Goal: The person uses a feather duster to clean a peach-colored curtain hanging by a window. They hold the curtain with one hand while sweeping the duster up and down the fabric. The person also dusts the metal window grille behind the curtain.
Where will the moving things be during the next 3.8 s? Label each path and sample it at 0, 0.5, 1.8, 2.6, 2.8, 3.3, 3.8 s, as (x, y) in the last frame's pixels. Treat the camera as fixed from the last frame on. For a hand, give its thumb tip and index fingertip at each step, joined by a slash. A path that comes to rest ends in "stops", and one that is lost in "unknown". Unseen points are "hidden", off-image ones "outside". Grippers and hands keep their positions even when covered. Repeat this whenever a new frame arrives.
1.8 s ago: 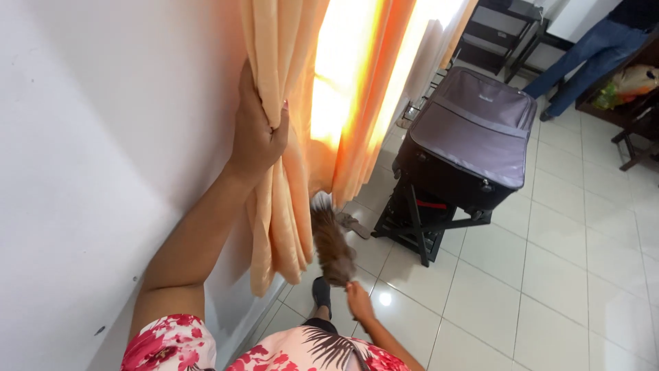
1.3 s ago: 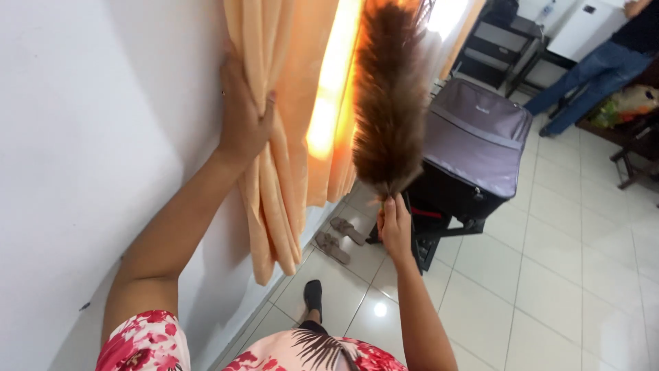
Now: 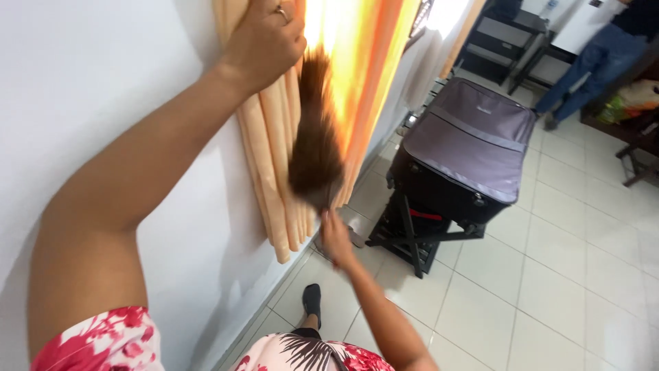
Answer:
brown feather duster: (316, 155) (354, 191) (344, 254) (397, 190) (436, 90) (341, 157) (388, 196)
peach curtain: (304, 103) (306, 107) (303, 102) (300, 108) (294, 106) (289, 110) (301, 118)
left hand: (279, 31)/(282, 47) (296, 48)/(331, 53) (321, 69)/(327, 58) (299, 59)/(301, 73) (278, 53)/(287, 72) (294, 59)/(295, 80) (290, 60)/(295, 80)
right hand: (328, 214)/(323, 224) (354, 255)/(353, 268) (355, 291)/(351, 300) (395, 248)/(387, 255) (412, 184)/(402, 188) (354, 230)/(354, 221) (375, 274)/(372, 278)

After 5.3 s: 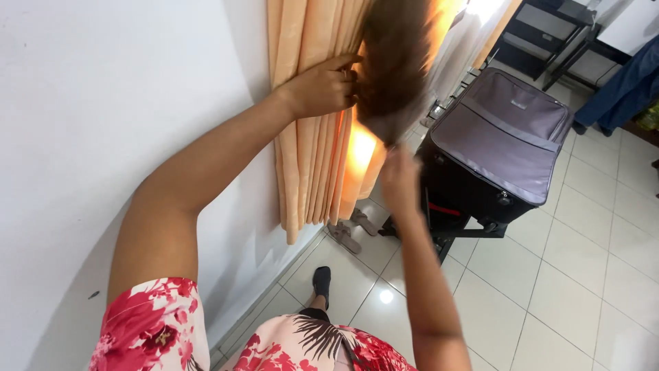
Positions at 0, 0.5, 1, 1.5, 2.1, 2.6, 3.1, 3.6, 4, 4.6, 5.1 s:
brown feather duster: (393, 72) (369, 226) (352, 239) (406, 264) (413, 216) outside (346, 259) (352, 157) (364, 225) (338, 264) (323, 203)
peach curtain: (332, 108) (333, 102) (338, 103) (340, 107) (346, 101) (334, 96) (334, 99) (323, 105) (330, 105) (340, 103) (332, 107)
left hand: (349, 79)/(340, 99) (339, 75)/(332, 97) (330, 72)/(324, 96) (366, 91)/(370, 93) (350, 78)/(351, 99) (344, 95)/(335, 115) (341, 94)/(334, 112) (342, 97)/(333, 117) (330, 92)/(325, 113) (312, 110)/(307, 116) (303, 112)/(310, 122)
right hand: (390, 168)/(385, 158) (372, 280)/(368, 286) (367, 287)/(363, 288) (396, 315)/(388, 319) (407, 279)/(401, 286) (414, 93)/(402, 92) (361, 287)/(358, 290) (361, 229)/(359, 221) (362, 273)/(354, 278) (342, 280)/(334, 286) (324, 264)/(320, 264)

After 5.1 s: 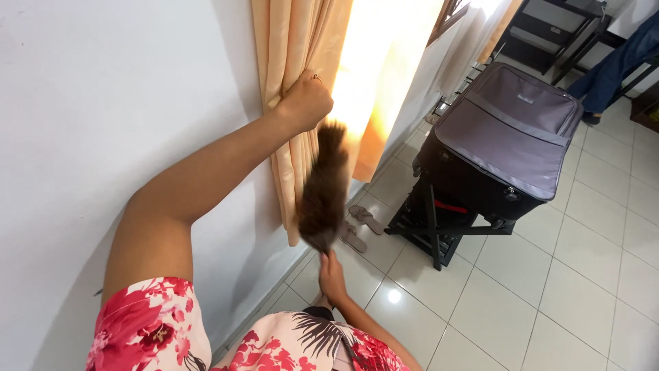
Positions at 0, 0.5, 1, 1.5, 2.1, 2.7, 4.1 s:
brown feather duster: (324, 196) (383, 215) (368, 227) (396, 254) (418, 78) (360, 203) (355, 214)
peach curtain: (332, 98) (333, 93) (347, 87) (342, 92) (317, 106) (303, 97) (315, 90)
left hand: (302, 104)/(309, 114) (336, 105)/(337, 113) (374, 97)/(378, 102) (365, 102)/(367, 109) (327, 121)/(322, 133) (316, 117)/(308, 127) (369, 111)/(370, 114)
right hand: (326, 256)/(323, 256) (386, 272)/(383, 276) (382, 282)/(378, 284) (395, 308)/(391, 318) (390, 174)/(394, 159) (350, 249)/(348, 250) (363, 272)/(366, 275)

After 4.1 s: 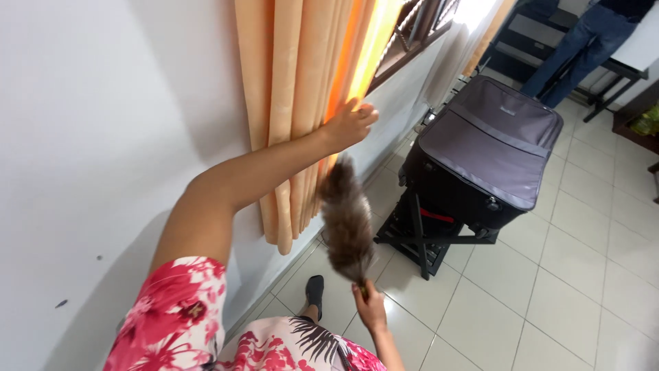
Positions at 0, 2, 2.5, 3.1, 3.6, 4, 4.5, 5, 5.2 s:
brown feather duster: (347, 225) (375, 200) outside (376, 113) (328, 209) (421, 55) (326, 172) (392, 189) (456, 108)
peach curtain: (307, 103) (287, 101) (248, 114) (248, 114) (321, 85) (299, 85) (309, 78) (338, 82) (341, 83)
left hand: (362, 123)/(362, 126) (301, 154)/(305, 141) (246, 130)/(259, 102) (285, 83)/(239, 5) (305, 38)/(305, 19) (280, 66)/(296, 66) (289, 97)/(289, 67) (313, 107)/(302, 75) (337, 113)/(320, 79)
right hand: (355, 284)/(358, 287) (348, 230)/(341, 234) (302, 60)/(289, 68) (314, 162)/(312, 168) (316, 238)/(312, 237) (373, 164)/(367, 156) (330, 244)/(331, 232) (394, 264)/(394, 260) (445, 214)/(443, 214)

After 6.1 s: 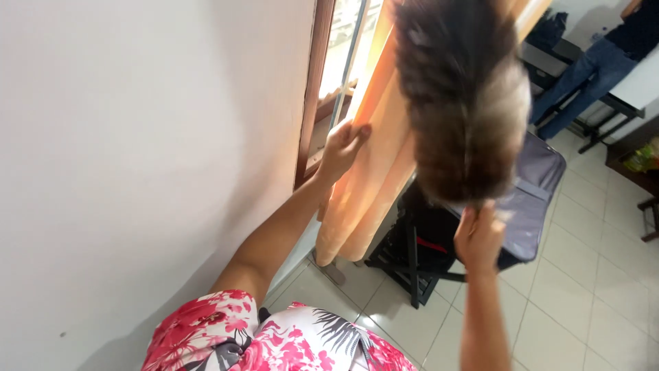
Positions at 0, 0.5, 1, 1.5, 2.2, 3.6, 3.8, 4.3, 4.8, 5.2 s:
brown feather duster: (463, 108) (477, 135) (421, 93) (445, 114) (456, 124) (444, 120) (358, 137) (365, 262) (366, 162) (394, 157)
peach curtain: (381, 134) (398, 94) (372, 129) (393, 135) (393, 117) (367, 134) (365, 121) (371, 130) (367, 130) (382, 131)
left hand: (368, 131)/(358, 144) (322, 161)/(326, 167) (316, 202)/(316, 208) (335, 191)/(280, 171) (330, 161)/(317, 140) (323, 191)/(320, 204) (330, 201)/(331, 204) (320, 190)/(310, 204) (325, 188)/(316, 201) (337, 172)/(308, 157)
right hand: (466, 212)/(472, 210) (404, 215)/(415, 213) (362, 202)/(376, 192) (386, 193)/(400, 190) (378, 197)/(396, 191) (379, 222)/(377, 234) (353, 220)/(346, 220) (356, 279)/(351, 286) (350, 220)/(342, 226) (368, 216)/(359, 225)

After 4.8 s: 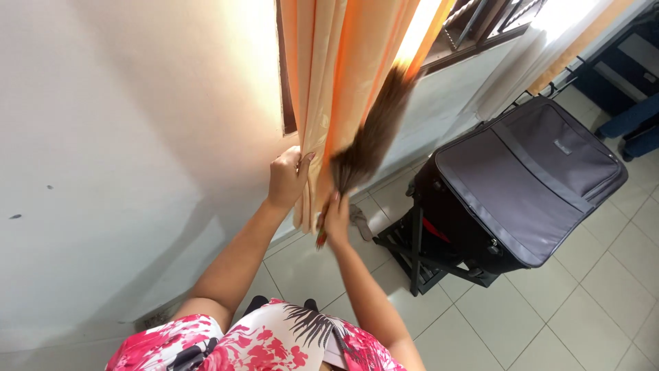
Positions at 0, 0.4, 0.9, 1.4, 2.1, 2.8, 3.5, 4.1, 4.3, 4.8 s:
brown feather duster: (371, 139) (401, 138) (337, 177) (352, 184) (415, 96) (365, 131) (326, 195) (357, 200) (358, 225) (375, 135)
peach curtain: (345, 93) (339, 91) (342, 69) (336, 65) (404, 107) (335, 93) (353, 103) (360, 100) (368, 92) (361, 87)
left hand: (311, 156)/(300, 167) (320, 140)/(292, 117) (375, 123)/(328, 81) (335, 105)/(325, 96) (331, 212)/(359, 186) (294, 189)/(301, 192) (302, 201)/(317, 199) (320, 175)/(342, 180) (314, 162)/(336, 155) (331, 140)/(318, 115)
right hand: (338, 197)/(330, 201) (356, 197)/(345, 204) (335, 220)/(332, 220) (356, 248)/(359, 260) (357, 176)/(341, 189) (304, 205)/(295, 210) (288, 241)/(282, 240) (325, 249)/(319, 250) (346, 250)/(337, 255) (358, 197)/(348, 206)

